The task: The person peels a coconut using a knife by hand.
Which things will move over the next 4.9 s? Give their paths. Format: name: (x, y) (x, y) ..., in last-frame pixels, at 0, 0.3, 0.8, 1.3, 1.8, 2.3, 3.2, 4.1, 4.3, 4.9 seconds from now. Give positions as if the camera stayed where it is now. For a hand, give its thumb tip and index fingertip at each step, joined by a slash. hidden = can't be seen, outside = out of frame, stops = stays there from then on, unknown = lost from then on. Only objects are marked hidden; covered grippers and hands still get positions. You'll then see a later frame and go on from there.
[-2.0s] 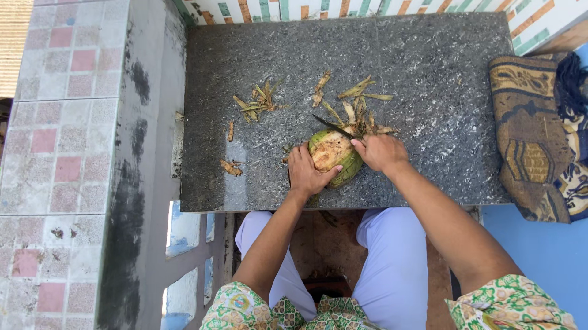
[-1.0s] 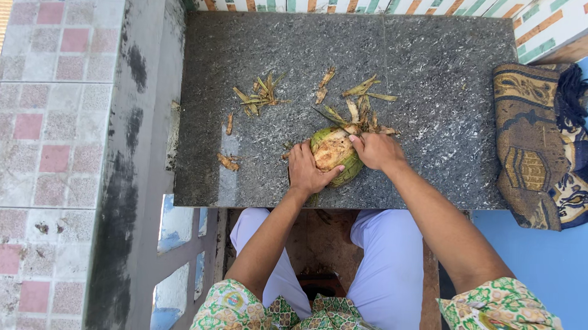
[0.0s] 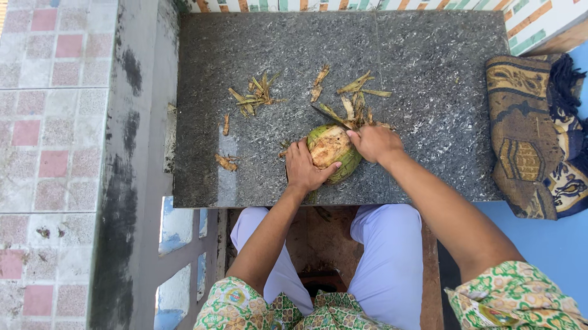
green coconut: (333, 154) (335, 154) (334, 154) (335, 153) (335, 153) (336, 154) (335, 153) (333, 151) (332, 147) (326, 143)
black-bladed knife: (339, 122) (336, 118) (339, 122) (339, 119) (344, 119) (351, 124) (355, 127) (354, 138) (344, 139) (328, 140)
left hand: (340, 164)/(305, 138) (340, 165)/(307, 140) (341, 165)/(306, 140) (340, 165)/(306, 140) (341, 165)/(306, 139) (341, 166)/(306, 140) (338, 166)/(303, 139) (349, 167)/(304, 135) (338, 165)/(301, 126) (337, 159)/(294, 139)
right hand: (348, 132)/(363, 144) (346, 127)/(359, 140) (349, 129)/(366, 143) (350, 128)/(365, 140) (353, 128)/(366, 141) (362, 133)/(376, 147) (371, 139)/(378, 154) (360, 149)/(360, 160) (357, 156)/(362, 162) (340, 151)/(350, 162)

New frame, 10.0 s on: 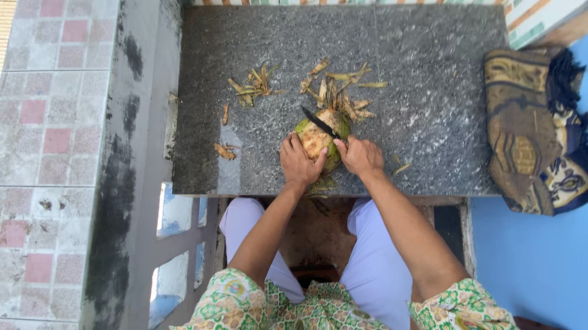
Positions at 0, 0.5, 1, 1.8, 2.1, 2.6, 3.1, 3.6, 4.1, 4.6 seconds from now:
right hand: (335, 140)/(350, 147) (338, 140)/(354, 151) (336, 135)/(350, 149) (343, 132)/(348, 143) (343, 136)/(354, 147) (335, 128)/(349, 141) (344, 132)/(354, 144) (338, 130)/(351, 147) (342, 135)/(356, 145) (341, 130)/(352, 149)

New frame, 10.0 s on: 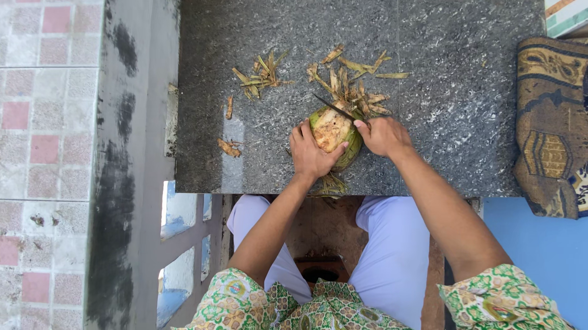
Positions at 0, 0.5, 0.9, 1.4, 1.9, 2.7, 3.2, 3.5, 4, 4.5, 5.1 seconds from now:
black-bladed knife: (342, 112) (339, 104) (338, 105) (354, 116) (351, 115) (347, 112) (344, 103) (347, 108) stops

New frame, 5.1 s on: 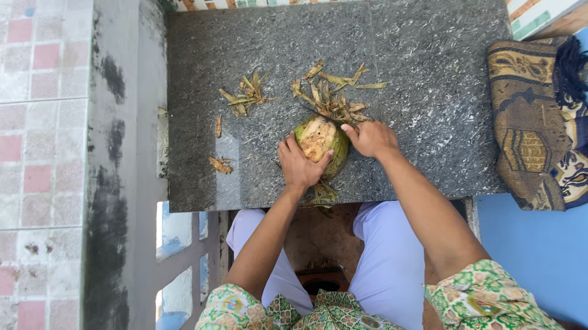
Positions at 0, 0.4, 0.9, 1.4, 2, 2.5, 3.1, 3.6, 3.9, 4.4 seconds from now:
black-bladed knife: (332, 119) (341, 130) (340, 103) (347, 110) (308, 135) (292, 144) (297, 143) (300, 138) (340, 130) (294, 145)
left hand: (331, 152)/(292, 132) (332, 165)/(295, 125) (344, 168)/(292, 159) (335, 151)/(294, 121) (323, 167)/(277, 137) (319, 163)/(282, 145) (320, 167)/(282, 143) (323, 166)/(282, 142) (322, 167)/(282, 140) (323, 167)/(284, 149)
right hand: (344, 127)/(362, 141) (352, 148)/(354, 154) (347, 111)/(343, 121) (344, 129)/(346, 139) (323, 144)/(340, 150) (298, 152)/(324, 154) (304, 151)/(327, 152) (309, 149)/(336, 150) (350, 136)/(374, 143) (301, 152)/(329, 154)

